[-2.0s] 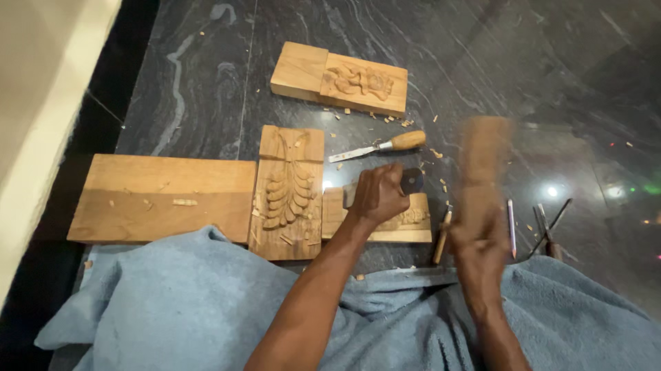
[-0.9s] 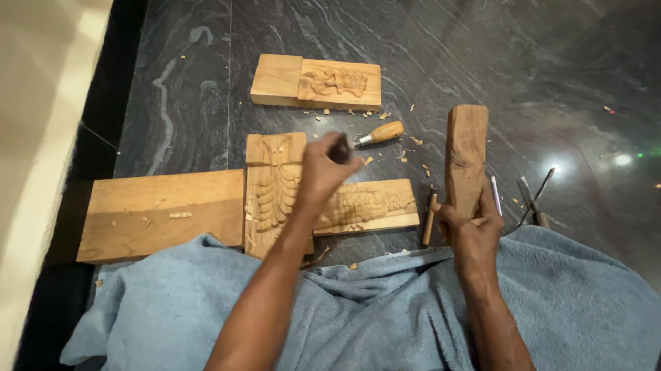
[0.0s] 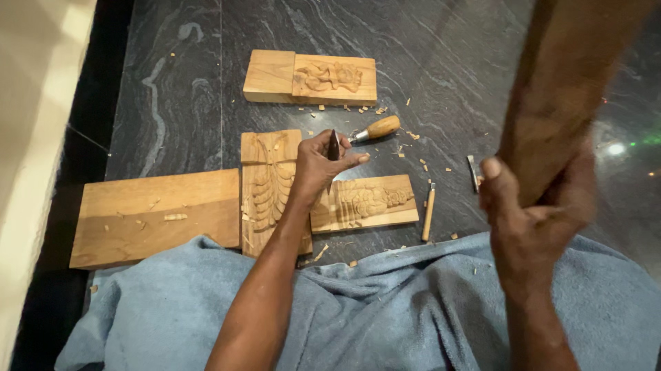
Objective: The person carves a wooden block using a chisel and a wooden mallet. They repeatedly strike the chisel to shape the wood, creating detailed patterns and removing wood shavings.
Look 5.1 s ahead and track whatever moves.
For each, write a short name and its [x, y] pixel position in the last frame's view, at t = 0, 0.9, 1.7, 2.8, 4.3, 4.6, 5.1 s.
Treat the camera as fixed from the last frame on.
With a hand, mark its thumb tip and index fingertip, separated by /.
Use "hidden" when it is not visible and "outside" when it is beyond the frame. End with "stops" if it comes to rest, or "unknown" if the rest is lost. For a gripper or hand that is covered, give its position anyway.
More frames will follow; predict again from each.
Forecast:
wooden mallet: [563, 88] [402, 122] [457, 88] [445, 99] [371, 155] [506, 103] [461, 112]
wide flat metal chisel blade: [334, 153] [341, 158] [344, 164] [332, 163] [345, 182] stops
left hand: [364, 159]/[349, 152] [365, 169]/[351, 160] [369, 175]/[353, 166] [363, 169]/[348, 162] [369, 194]/[352, 182] [373, 195]/[355, 185] [369, 198]/[353, 188]
right hand: [494, 162]/[541, 137] [402, 181]/[440, 124] [419, 168]/[489, 114] [432, 175]/[492, 119] [405, 195]/[420, 178] [437, 178]/[485, 157] [434, 186]/[474, 175]

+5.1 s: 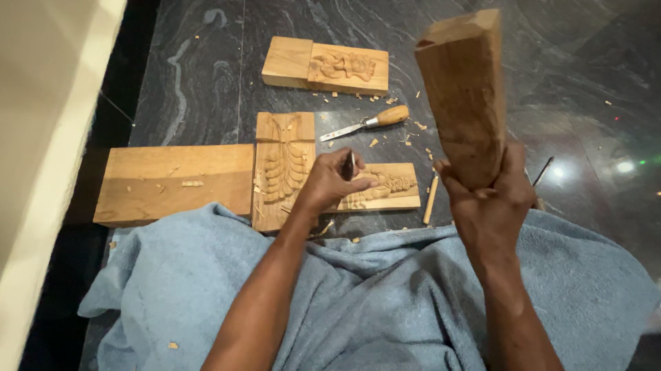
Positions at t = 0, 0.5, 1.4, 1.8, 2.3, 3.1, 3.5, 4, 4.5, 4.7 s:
wooden mallet: [467, 98] [425, 130] [458, 160] [457, 169] [457, 169] [457, 169] [457, 169] [457, 169] [461, 164] [459, 162]
wide flat metal chisel blade: [348, 169] [347, 174] [273, 170] [265, 164] [265, 161] [268, 167] [275, 172] [284, 177] [395, 173] [337, 196]
small wood block with tapered temple carving: [369, 189] [369, 189] [369, 189] [363, 181] [453, 140] [376, 178] [358, 182] [369, 183] stops
left hand: [374, 183]/[360, 173] [373, 190]/[358, 176] [238, 116]/[256, 134] [233, 107]/[248, 124] [237, 107]/[250, 126] [246, 111]/[258, 128] [254, 113]/[263, 131] [278, 121]/[281, 140] [409, 173]/[403, 159] [372, 208]/[363, 175]
right hand: [438, 169]/[476, 159] [423, 186]/[447, 172] [446, 187]/[464, 185] [359, 213]/[352, 145] [455, 132]/[445, 139] [390, 190]/[360, 157] [361, 217]/[361, 165] [464, 180]/[477, 166] [453, 201]/[472, 193] [448, 174]/[466, 159]

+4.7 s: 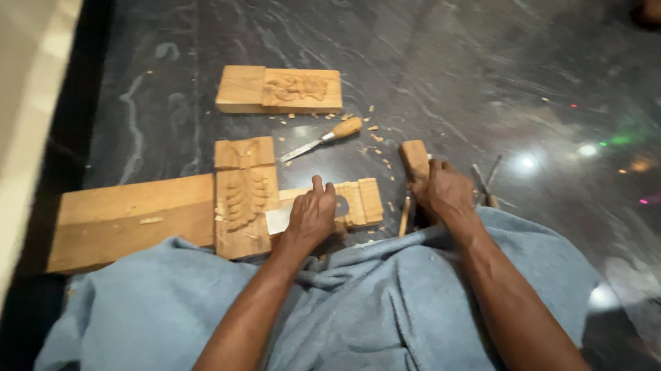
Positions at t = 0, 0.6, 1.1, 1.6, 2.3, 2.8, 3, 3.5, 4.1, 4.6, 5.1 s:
wooden mallet: [418, 171] [422, 182] [422, 182] [422, 182] [422, 182] [415, 171] [420, 171] [442, 154] [456, 133] [405, 155] [402, 158]
wide flat metal chisel blade: [305, 214] [242, 229] [242, 181] [226, 206] [170, 169] [261, 189] [332, 189] stops
small wood block with tapered temple carving: [337, 206] [327, 212] [327, 205] [319, 215] [268, 219] stops
wood block with leaf carving: [247, 196] [249, 194] [252, 147] [244, 148] [233, 145] stops
left hand: [341, 223]/[329, 191] [278, 243]/[266, 208] [271, 181]/[267, 166] [253, 203]/[252, 174] [174, 154]/[152, 124] [284, 177]/[282, 145] [355, 183]/[355, 153] [360, 180]/[357, 154] [346, 182]/[342, 151] [350, 185]/[344, 151] [351, 188]/[346, 152]
right hand: [414, 182]/[430, 166] [356, 247]/[350, 182] [359, 230]/[352, 179] [353, 238]/[344, 188] [294, 238]/[292, 190] [411, 192]/[428, 165] [425, 213]/[442, 204] [440, 182]/[444, 177] [429, 181]/[460, 163] [395, 194]/[412, 159] [395, 197]/[420, 167]

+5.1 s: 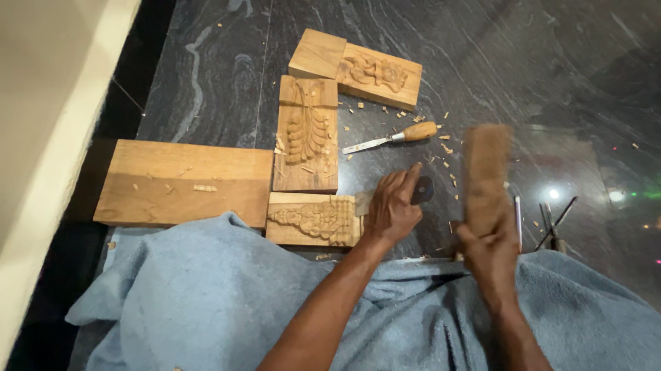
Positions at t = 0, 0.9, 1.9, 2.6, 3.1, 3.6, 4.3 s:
wooden mallet: [486, 185] [541, 172] [452, 185] [544, 170] [547, 169] [451, 208] [453, 210]
wide flat metal chisel blade: [395, 197] [391, 194] [391, 193] [391, 221] [389, 209] stops
left hand: [410, 202]/[416, 162] [413, 190]/[415, 161] [411, 194]/[414, 160] [430, 230]/[437, 190] [410, 207]/[413, 175] [409, 214]/[413, 178] [409, 218]/[416, 184]
right hand: [460, 223]/[494, 196] [490, 210]/[538, 180] [448, 231]/[478, 185] [496, 215]/[531, 192] [498, 215]/[548, 182] [463, 243]/[479, 212] [447, 256]/[477, 215]

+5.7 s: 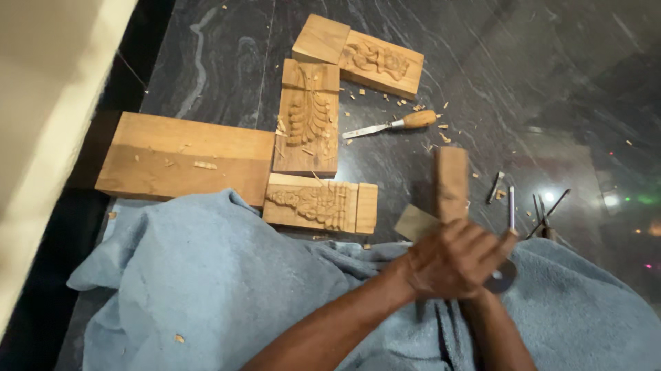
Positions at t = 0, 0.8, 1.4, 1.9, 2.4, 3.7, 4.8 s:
wooden mallet: [452, 191] [464, 181] [540, 203] [579, 214] [452, 218] [535, 216] [451, 222]
wide flat metal chisel blade: [449, 245] [411, 225] [389, 217] [390, 219] [390, 218] [393, 218] [387, 217]
left hand: [495, 266]/[510, 233] [443, 225]/[447, 194] [415, 213]/[416, 186] [412, 218]/[417, 188] [410, 225]/[416, 191] [418, 220]/[420, 186] [409, 222]/[414, 183]
right hand: [466, 235]/[466, 235] [449, 214]/[448, 216] [483, 240]/[506, 239] [502, 237]/[529, 243] [448, 252]/[470, 233] [479, 252]/[503, 248] [440, 267]/[470, 236]

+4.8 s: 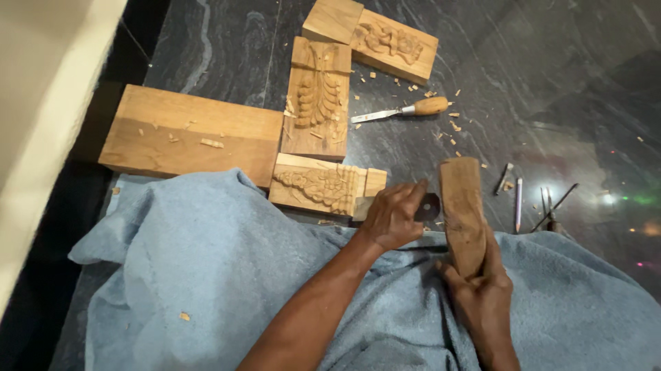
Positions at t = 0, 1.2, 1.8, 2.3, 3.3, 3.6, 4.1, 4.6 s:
wooden mallet: [464, 216] [494, 209] [531, 198] [501, 200] [462, 190] [465, 190] [496, 189] [502, 197]
wide flat metal chisel blade: [398, 208] [393, 205] [400, 197] [400, 196] [400, 188] [399, 186] [336, 136] [337, 157]
left hand: [420, 214]/[428, 175] [428, 226]/[436, 187] [421, 201]/[428, 168] [424, 207]/[437, 170] [420, 193]/[428, 162] [424, 189]/[428, 170] [319, 122]/[317, 111] [342, 152]/[338, 149]
right hand: [450, 261]/[483, 232] [455, 253]/[494, 230] [473, 240]/[519, 220] [460, 241]/[505, 214] [452, 233]/[483, 204] [450, 236]/[490, 200] [459, 233]/[474, 220] [465, 236]/[479, 220]

